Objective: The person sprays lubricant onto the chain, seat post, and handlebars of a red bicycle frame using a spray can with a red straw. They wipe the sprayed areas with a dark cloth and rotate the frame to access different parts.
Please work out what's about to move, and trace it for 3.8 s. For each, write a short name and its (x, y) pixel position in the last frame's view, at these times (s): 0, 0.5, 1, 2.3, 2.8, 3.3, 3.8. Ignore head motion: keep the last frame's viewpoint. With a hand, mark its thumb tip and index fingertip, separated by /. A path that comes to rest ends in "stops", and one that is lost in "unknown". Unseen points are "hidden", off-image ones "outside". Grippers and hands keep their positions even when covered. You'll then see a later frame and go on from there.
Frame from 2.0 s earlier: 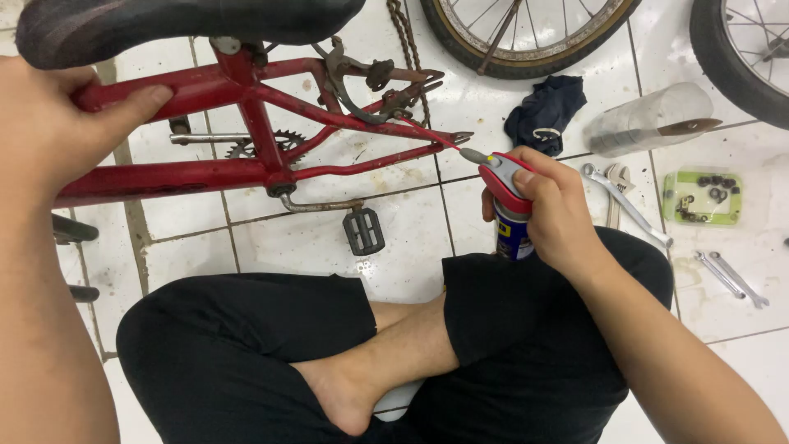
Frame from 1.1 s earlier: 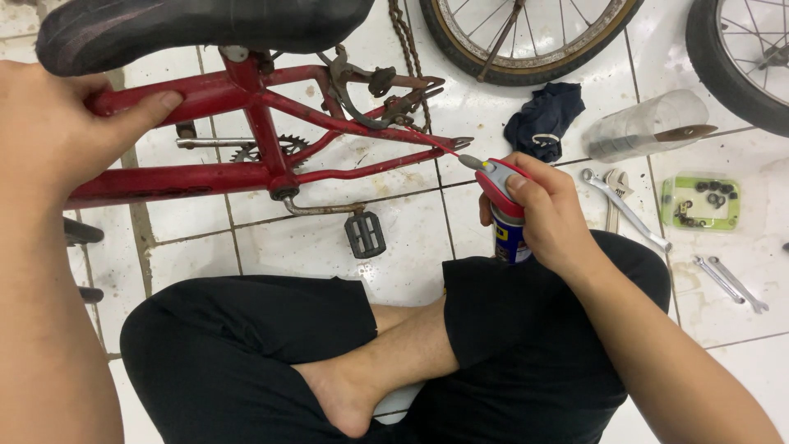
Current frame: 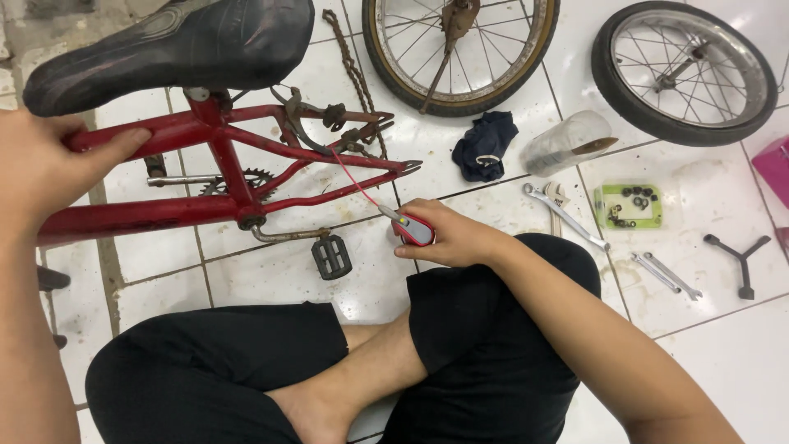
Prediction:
red bicycle frame with black saddle: (221, 148) (225, 146) (225, 147) (231, 150) (226, 161) stops
WD-40 spray can with red straw: (412, 236) (408, 254) (402, 236) (406, 258) stops
dark navy cloth: (485, 147) (485, 147) (485, 147) (443, 136) (377, 132) (378, 142) (379, 125)
left hand: (139, 132)/(63, 168) (146, 131)/(67, 164) (147, 136)/(71, 175) (148, 142)/(83, 171) (139, 165)/(91, 157) (127, 168)/(80, 156) (129, 167)/(87, 168)
right hand: (396, 256)/(397, 239) (398, 277)/(393, 250) (398, 256)/(394, 224) (448, 136)/(437, 117) (389, 138)/(381, 115) (387, 163)/(379, 146) (384, 152)/(374, 128)

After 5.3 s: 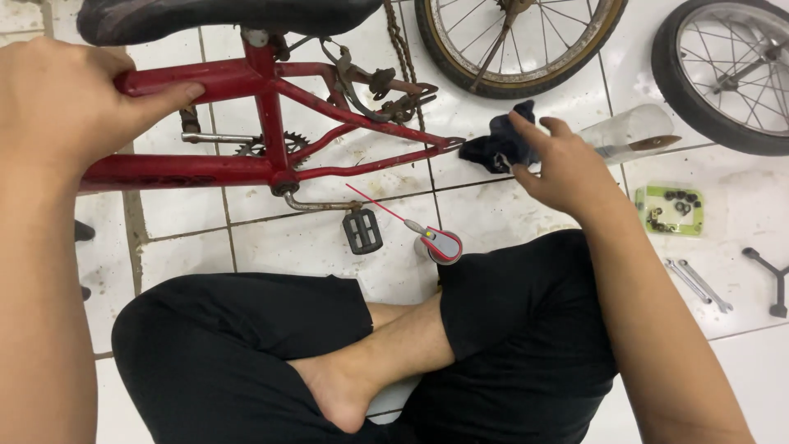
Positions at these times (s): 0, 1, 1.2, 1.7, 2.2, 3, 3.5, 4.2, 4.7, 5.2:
WD-40 spray can with red straw: (438, 245) (586, 245) (581, 233) (500, 249) (529, 162) (524, 155) stops
left hand: (191, 91)/(119, 105) (203, 77)/(126, 110) (206, 77)/(124, 108) (200, 81)/(123, 111) (208, 87)/(133, 105) (208, 92)/(122, 111) (196, 89)/(115, 109) (197, 95)/(118, 118) (205, 94)/(122, 120) (204, 95)/(129, 115)
right hand: (516, 170)/(511, 112) (710, 251)/(634, 203) (696, 230)/(708, 191) (547, 214)/(569, 203) (503, 145)/(537, 117) (500, 145)/(527, 134) (497, 152)/(526, 141) (496, 153)/(521, 138) (497, 145)/(521, 145) (498, 145)/(523, 144)

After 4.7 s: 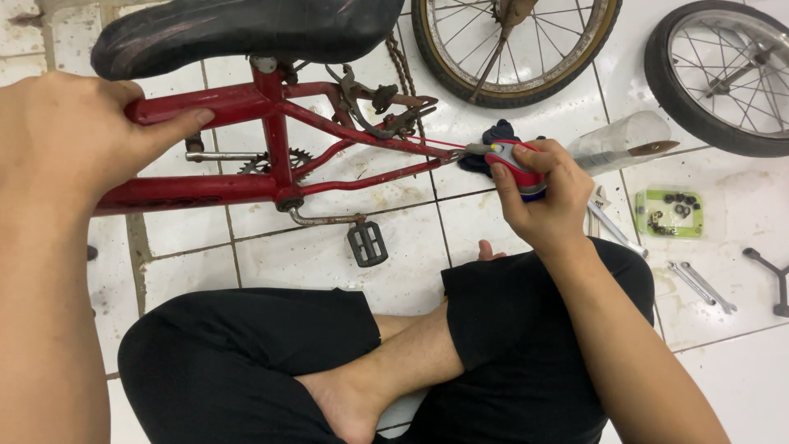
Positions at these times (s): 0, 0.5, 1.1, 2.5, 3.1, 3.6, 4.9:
WD-40 spray can with red straw: (519, 173) (519, 171) (517, 173) (515, 206) (519, 203) (542, 205) (536, 190)
left hand: (205, 117)/(123, 146) (204, 118)/(129, 140) (207, 118)/(134, 136) (207, 109)/(132, 127) (208, 108)/(133, 129) (203, 108)/(126, 135) (194, 111)/(121, 131)
right hand: (498, 161)/(522, 161) (498, 161)/(523, 160) (497, 165)/(521, 159) (516, 164)/(507, 151) (507, 179)/(516, 156) (521, 193)/(538, 176) (516, 184)/(533, 167)

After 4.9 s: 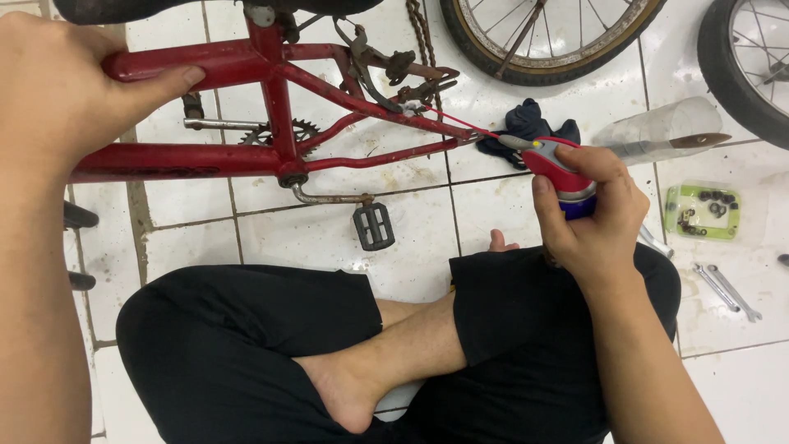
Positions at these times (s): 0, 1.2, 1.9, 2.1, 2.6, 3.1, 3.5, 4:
red bicycle frame with black saddle: (276, 96) (277, 95) (275, 100) (276, 102) (274, 105) (279, 111) (281, 116) (274, 99)
WD-40 spray can with red straw: (566, 185) (491, 227) (462, 228) stops
dark navy cloth: (526, 128) (526, 128) (526, 128) (522, 142) (515, 113) (524, 69) (537, 112) (564, 137)
left hand: (194, 75)/(115, 94) (207, 70)/(124, 104) (201, 75)/(126, 111) (204, 80)/(127, 94) (194, 93)/(110, 113) (195, 102)/(122, 111) (199, 113)/(111, 127) (197, 83)/(117, 107)
right hand: (543, 177)/(566, 159) (468, 254)/(475, 208) (500, 165)/(491, 144) (531, 135)/(530, 99) (532, 112)/(522, 97) (550, 66)/(548, 71) (560, 94)/(560, 109) (584, 84)/(568, 87)

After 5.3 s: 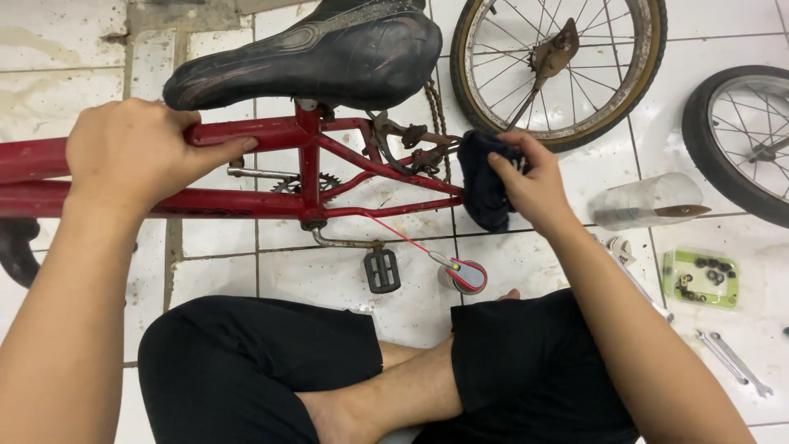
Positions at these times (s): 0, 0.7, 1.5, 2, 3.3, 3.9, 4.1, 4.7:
WD-40 spray can with red straw: (462, 276) (462, 276) (453, 285) (453, 292) stops
dark navy cloth: (486, 180) (512, 230) (517, 248) (500, 242) (491, 214) (499, 253) (495, 259) (515, 243)
left hand: (251, 146)/(178, 168) (252, 148)/(176, 175) (258, 146)/(188, 164) (254, 145)/(182, 165) (255, 153)/(177, 179) (258, 153)/(176, 175) (255, 153)/(175, 176) (259, 137)/(187, 151)
right hand: (493, 157)/(496, 144) (520, 202)/(513, 207) (438, 307)/(441, 274) (487, 254)/(500, 219) (515, 168)/(508, 158) (488, 210)/(523, 226) (499, 249)/(515, 252) (437, 312)/(435, 274)

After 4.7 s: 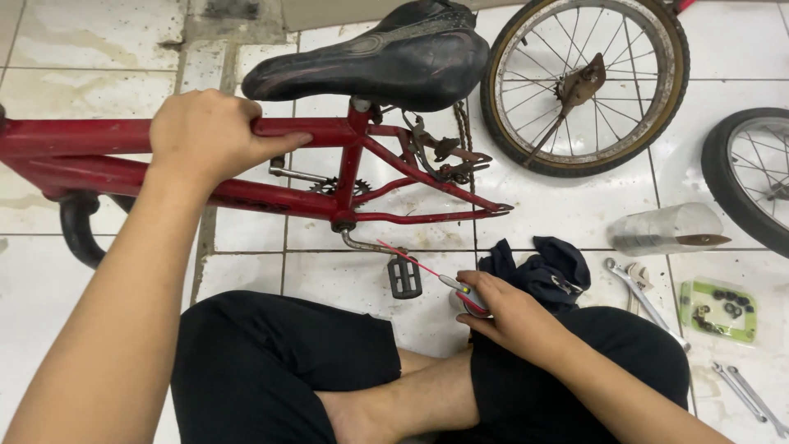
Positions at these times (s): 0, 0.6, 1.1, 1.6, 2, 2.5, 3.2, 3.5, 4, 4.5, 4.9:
WD-40 spray can with red straw: (472, 302) (587, 319) (489, 256) (478, 251) (482, 256) (482, 257) (484, 257) (485, 258) (491, 258) (517, 271) (510, 275)
left hand: (309, 140)/(241, 149) (310, 134)/(237, 145) (307, 121)/(240, 130) (310, 153)/(237, 160) (307, 162)/(232, 168) (308, 163)/(232, 164) (307, 161)/(233, 164) (306, 160)/(231, 168) (303, 160)/(234, 167) (296, 140)/(245, 131) (295, 130)/(245, 119)
right hand: (459, 319)/(460, 283) (726, 312)/(708, 244) (526, 234)/(531, 206) (485, 255)/(499, 233) (488, 256)/(502, 237) (489, 253)/(503, 237) (489, 255)/(503, 239) (489, 256)/(504, 240) (496, 255)/(509, 237) (527, 248)/(538, 207) (502, 252)/(505, 208)

